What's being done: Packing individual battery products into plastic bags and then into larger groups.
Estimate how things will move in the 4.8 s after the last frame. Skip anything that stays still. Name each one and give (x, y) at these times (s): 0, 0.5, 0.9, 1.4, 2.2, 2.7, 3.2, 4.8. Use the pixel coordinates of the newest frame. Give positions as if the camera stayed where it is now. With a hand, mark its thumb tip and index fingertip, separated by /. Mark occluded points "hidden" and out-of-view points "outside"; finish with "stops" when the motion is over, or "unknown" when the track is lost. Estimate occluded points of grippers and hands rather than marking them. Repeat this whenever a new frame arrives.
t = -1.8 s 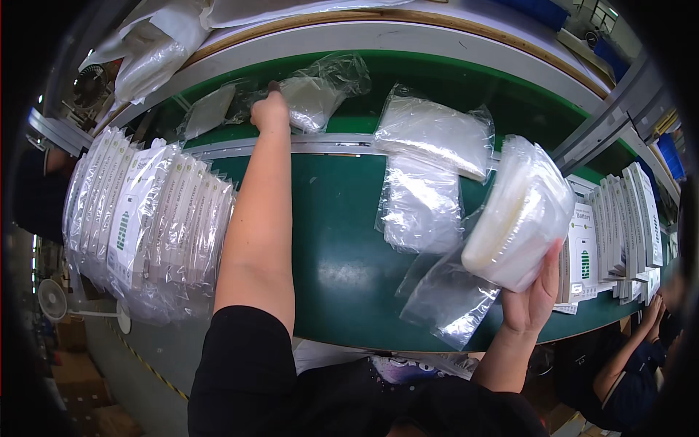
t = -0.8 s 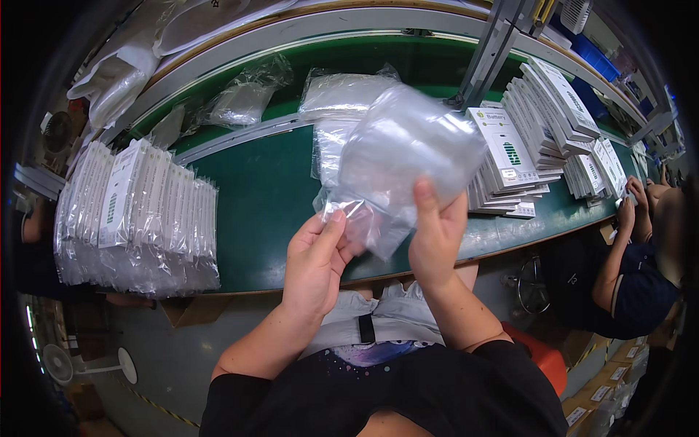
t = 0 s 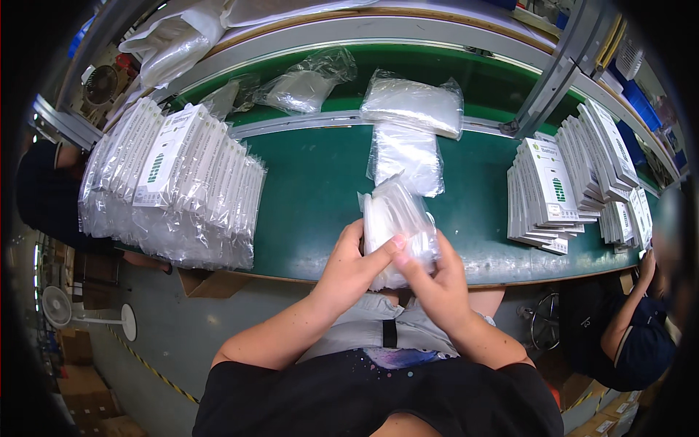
left hand: (398, 237)/(387, 225) (351, 246)/(353, 230) (352, 250)/(355, 232) (355, 253)/(356, 237) (326, 233)/(357, 233) (309, 224)/(351, 222) (350, 254)/(353, 236) (350, 254)/(351, 234)
right hand: (399, 257)/(408, 231) (466, 233)/(458, 219) (467, 235)/(493, 217) (433, 259)/(461, 247) (358, 311)/(337, 279) (381, 287)/(380, 263) (446, 246)/(471, 229) (460, 234)/(470, 222)

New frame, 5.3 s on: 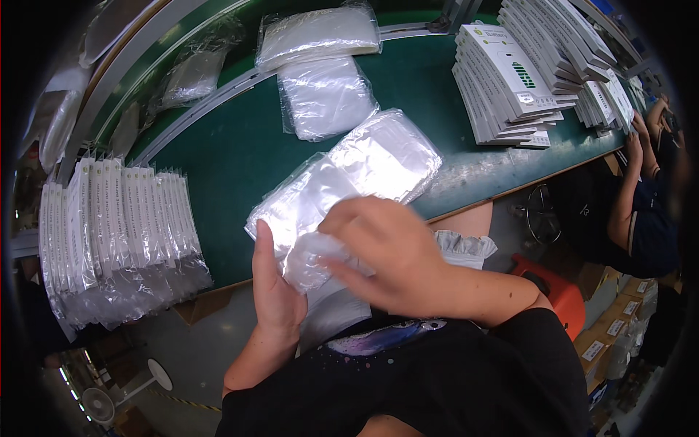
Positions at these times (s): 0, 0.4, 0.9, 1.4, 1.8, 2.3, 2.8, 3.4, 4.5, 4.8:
stack of loose clear plastic bags: (343, 186) (337, 193) (335, 194) (328, 214) (289, 149) (322, 80) (317, 70) hidden (321, 89) (321, 89)
wide wrapped pack of plastic bags: (319, 36) (319, 36) (319, 36) (319, 36) (319, 36) (319, 36) (319, 36) (366, 35) (316, 34) (309, 30)
left hand: (262, 223)/(293, 201) (299, 232)/(292, 208) (302, 228)/(295, 206) (270, 221)/(249, 184) (238, 103)/(240, 78) (294, 34)/(269, 4) (322, 152)/(329, 95) unknown
right hand: (341, 250)/(335, 227) (385, 172)/(405, 138) (387, 180)/(407, 141) (349, 216)/(307, 135) (342, 179)/(327, 162) (334, 111)/(330, 104) (334, 93)/(330, 100) (353, 20)/(368, 30) (336, 14)/(350, 15) (333, 6)/(369, 2)

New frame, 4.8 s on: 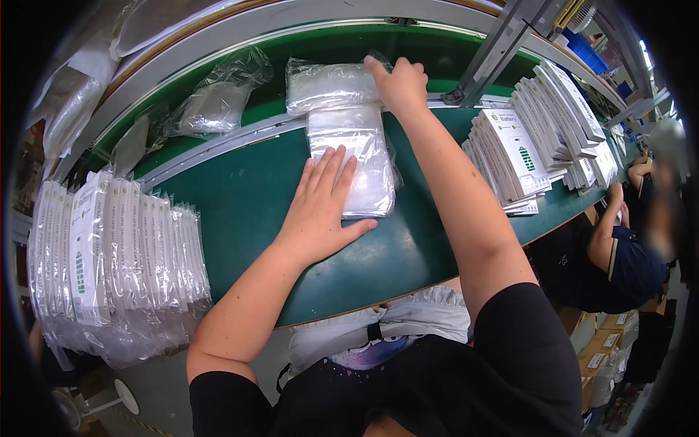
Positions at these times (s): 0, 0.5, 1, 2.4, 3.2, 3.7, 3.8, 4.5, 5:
white battery box: (520, 151) (508, 148) (510, 128) (394, 214) (382, 151) (383, 239) (365, 261) (79, 258) (78, 238)
clear plastic bag: hidden hidden hidden (357, 158) (397, 184) (367, 262) (346, 280) (92, 283) hidden
left hand: (358, 213)/(355, 160) (338, 198)/(347, 183) (327, 190)/(341, 174) (350, 186)/(363, 166) (399, 254)/(411, 227) (348, 273)/(359, 234) (328, 289)/(340, 234) (101, 256)/(81, 225) (91, 255)/(63, 231)
right hand: (365, 67)/(395, 66) (489, 130)/(507, 110) (486, 153)/(493, 104) (401, 195)/(397, 172) (443, 227)/(461, 167) (387, 291)/(377, 275) (422, 218)/(417, 204) (430, 214)/(419, 207) (542, 143)/(535, 131)

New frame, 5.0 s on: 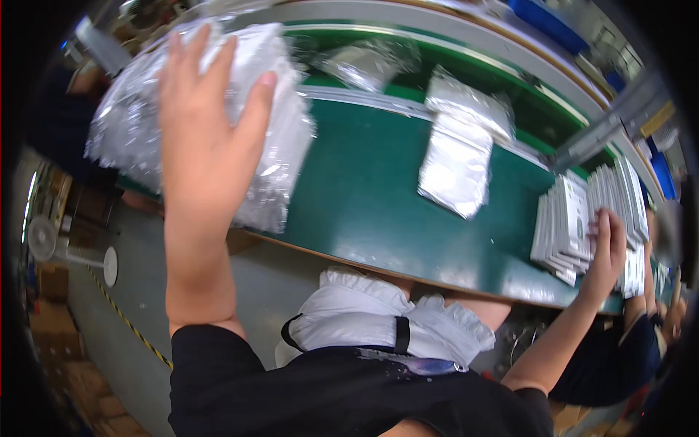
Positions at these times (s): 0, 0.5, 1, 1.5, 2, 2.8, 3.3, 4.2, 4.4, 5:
white battery box: (576, 216) (566, 212) (528, 238) (449, 236) (455, 226) (501, 259) (259, 21) hidden hidden hidden
white battery box: hidden hidden (569, 219) (569, 219) (569, 219) (569, 219) (569, 219) (559, 213) (552, 215) (443, 223)
clear plastic bag: hidden hidden hidden (456, 168) (466, 176) (497, 266) (252, 39) hidden hidden hidden
left hand: (253, 79)/(234, 47) (420, 190)/(439, 182) (435, 180)/(451, 171) (427, 174)/(433, 169) (435, 205)/(448, 187) (482, 237)/(482, 242) (237, 63)/(243, 17) (420, 186)/(439, 180) (425, 182)/(444, 178) (434, 177)/(444, 165)
right hand: (597, 216)/(595, 206) (554, 215)/(570, 199) (550, 217)/(522, 202) (469, 221)/(453, 193) (475, 214)/(471, 214) (520, 258)/(523, 235) (461, 272)/(480, 225) (546, 219)/(569, 206) (549, 224)/(565, 206) (474, 214)/(453, 184)

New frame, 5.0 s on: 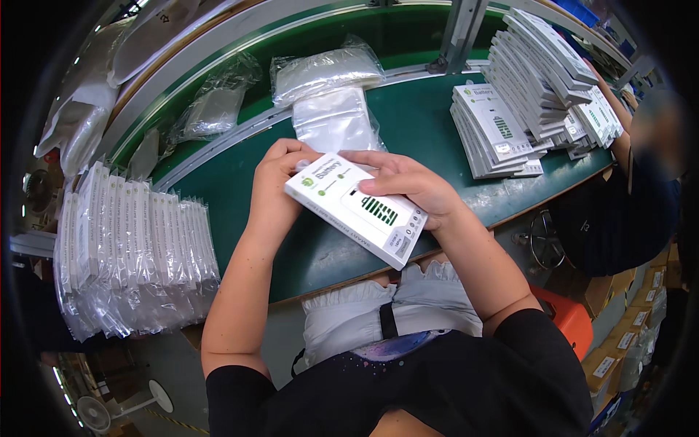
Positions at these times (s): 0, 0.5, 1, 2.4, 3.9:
small wrapped pack of plastic bags: (145, 155) (145, 155) (145, 155) (145, 155) (250, 84)
white battery box: (358, 208) (368, 199) (344, 183) (81, 224) (83, 236)
clear plastic bag: (333, 137) (338, 139) (314, 136) (94, 242) (100, 260)
left hand: (320, 171)/(323, 154) (314, 177)/(321, 162) (320, 162)/(331, 151) (93, 253)/(65, 233) (270, 268)/(272, 263)
right hand: (370, 187)/(344, 165) (373, 179)/(369, 159) (377, 210)/(375, 185) (322, 231)/(312, 219) (285, 36)/(277, 31)

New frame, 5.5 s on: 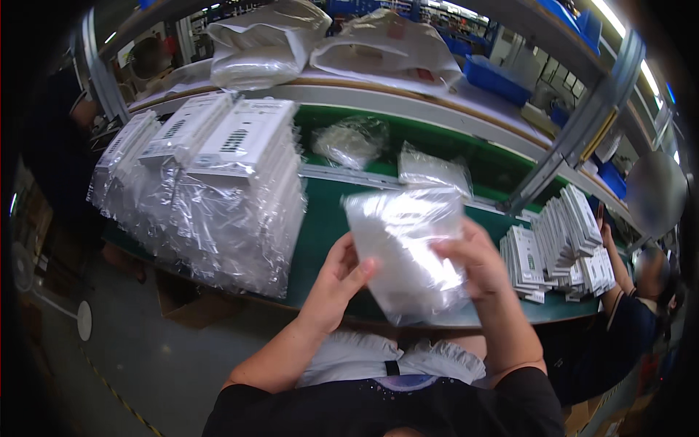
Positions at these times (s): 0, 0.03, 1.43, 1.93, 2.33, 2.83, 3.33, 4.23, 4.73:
small wrapped pack of plastic bags: (410, 253) (414, 231) (248, 51) (246, 49) (235, 47) hidden hidden hidden hidden
white battery box: (528, 257) (528, 257) (528, 257) (528, 257) (528, 257) (528, 257) (519, 247) (437, 266) (437, 264)
left hand: (371, 263)/(364, 233) (366, 262)/(359, 229) (372, 299)/(371, 280) (366, 294)/(366, 277) (358, 295)/(359, 278) (386, 263)/(392, 256) (403, 241)/(418, 235) (409, 233)/(412, 228) (414, 238)/(426, 228)
right hand: (440, 243)/(427, 215) (447, 226)/(437, 194) (255, 46)/(246, 38) (254, 50)/(251, 39) (267, 55)/(260, 28) (527, 206)/(535, 204) (504, 248)/(518, 229) (443, 253)/(426, 241) (449, 252)/(449, 243)

